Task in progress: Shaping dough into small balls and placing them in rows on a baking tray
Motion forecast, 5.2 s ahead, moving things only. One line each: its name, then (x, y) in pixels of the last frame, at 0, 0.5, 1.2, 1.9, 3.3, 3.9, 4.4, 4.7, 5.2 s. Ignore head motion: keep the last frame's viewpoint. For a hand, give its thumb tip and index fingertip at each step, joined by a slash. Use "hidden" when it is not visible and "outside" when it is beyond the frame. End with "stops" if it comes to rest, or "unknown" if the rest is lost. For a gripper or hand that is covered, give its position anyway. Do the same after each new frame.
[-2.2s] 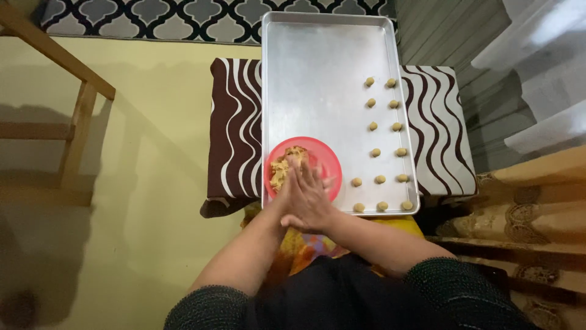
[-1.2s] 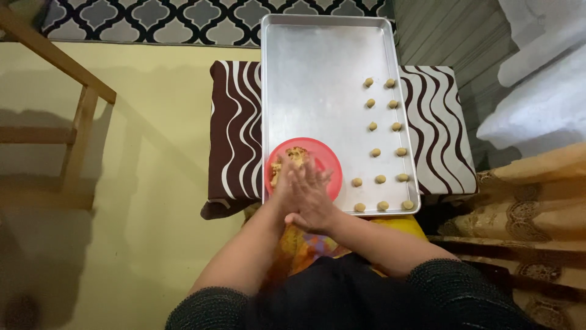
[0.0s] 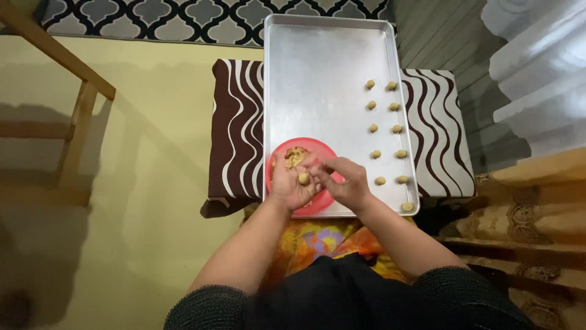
small dough ball: (303, 178) (309, 176) (356, 155) stops
left hand: (272, 154)/(313, 155) (273, 148)/(311, 148) (253, 138)/(269, 141) (254, 138)/(269, 141) (258, 139)/(269, 142) stops
right hand: (312, 174)/(315, 163) (308, 181)/(308, 169) (347, 159)/(356, 148) (355, 175)/(352, 154) (349, 163)/(364, 139) (347, 166)/(356, 150) (367, 160)/(374, 151) (345, 189)/(355, 176) (351, 186)/(354, 179)

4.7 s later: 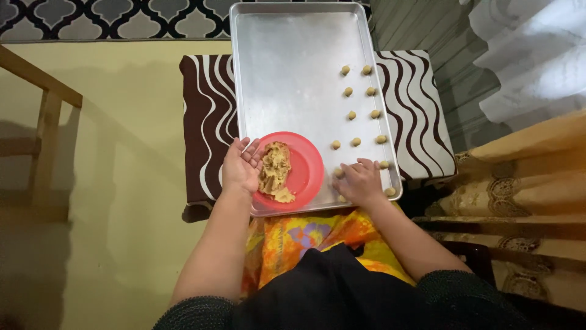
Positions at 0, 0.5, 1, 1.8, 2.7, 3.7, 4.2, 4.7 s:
right hand: (331, 180)/(340, 166) (337, 176)/(339, 169) (391, 143)/(392, 139) (337, 175)/(339, 166) (361, 175)/(360, 160) (343, 164)/(340, 153) (343, 147)/(340, 144) (285, 175)/(275, 162)

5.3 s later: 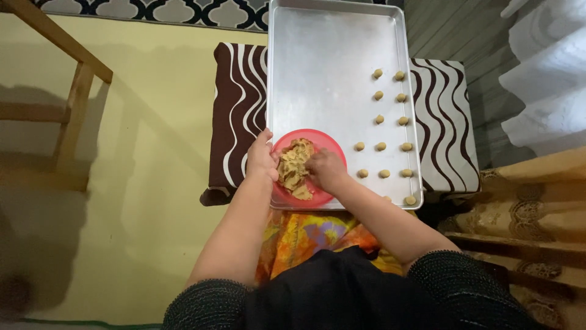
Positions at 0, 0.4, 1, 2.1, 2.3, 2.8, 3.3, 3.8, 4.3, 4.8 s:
small dough ball: hidden (319, 160) hidden (280, 162) stops
left hand: (269, 129)/(269, 135) (294, 137)/(290, 135) (296, 141)/(305, 153) (275, 132)/(287, 132) stops
right hand: (309, 174)/(310, 169) (322, 158)/(320, 154) (303, 177)/(299, 168) (373, 170)/(377, 161) (361, 184)/(369, 166) (370, 151)/(367, 152) (371, 158)/(363, 142) (372, 183)/(369, 163) (372, 184)/(375, 157) (355, 200)/(369, 185)

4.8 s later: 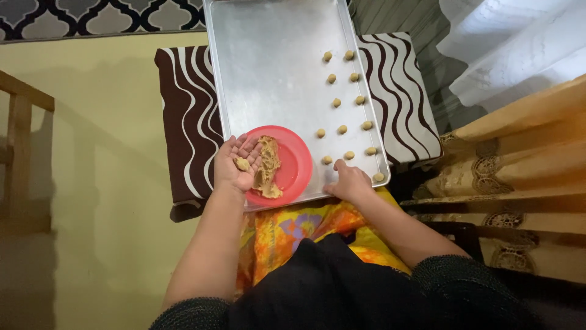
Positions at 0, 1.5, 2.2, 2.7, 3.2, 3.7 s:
small dough ball: (242, 164) (241, 164) (240, 165) (239, 166) (259, 165) (255, 166)
left hand: (232, 136)/(243, 135) (231, 135)/(242, 134) (226, 136)/(240, 133) (226, 136)/(242, 132) (225, 136)/(263, 137) (241, 130)/(261, 134)
right hand: (326, 190)/(338, 172) (354, 186)/(362, 181) (338, 147)/(333, 141) (331, 150)/(328, 145) (260, 173)/(260, 163) (256, 164)/(257, 162)

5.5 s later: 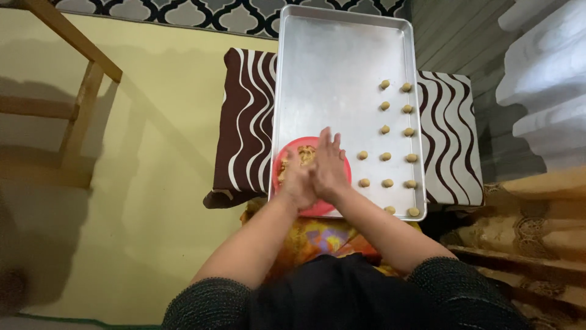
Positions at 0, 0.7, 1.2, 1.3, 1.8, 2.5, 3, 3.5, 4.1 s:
left hand: (276, 148)/(314, 147) (286, 153)/(327, 159) (280, 155)/(317, 161) (280, 153)/(323, 159) (296, 151)/(331, 145) (280, 192)/(302, 161) (282, 152)/(320, 153) (284, 141)/(314, 155) (308, 146)/(328, 147)
right hand: (307, 172)/(319, 133) (284, 217)/(296, 160) (286, 209)/(302, 158) (298, 184)/(320, 145) (307, 177)/(326, 142) (290, 203)/(311, 152) (284, 217)/(296, 164) (329, 157)/(324, 135) (307, 177)/(307, 175)

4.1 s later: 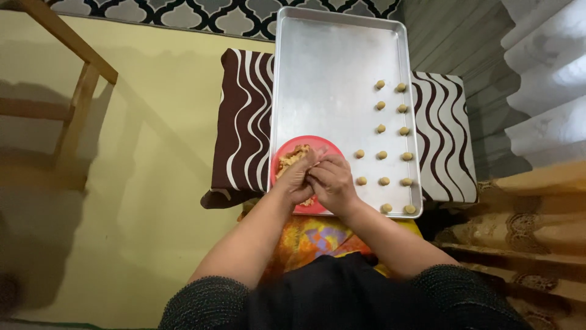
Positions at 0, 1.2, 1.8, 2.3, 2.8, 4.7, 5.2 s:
left hand: (306, 146)/(325, 147) (280, 142)/(319, 150) (283, 186)/(305, 151) (299, 155)/(326, 162) (282, 151)/(321, 156) (289, 152)/(326, 154) (283, 147)/(330, 153)
right hand: (305, 176)/(306, 174) (293, 176)/(305, 138) (287, 193)/(305, 148) (283, 210)/(302, 156) (288, 207)/(304, 156) (289, 218)/(303, 167) (292, 225)/(302, 172)

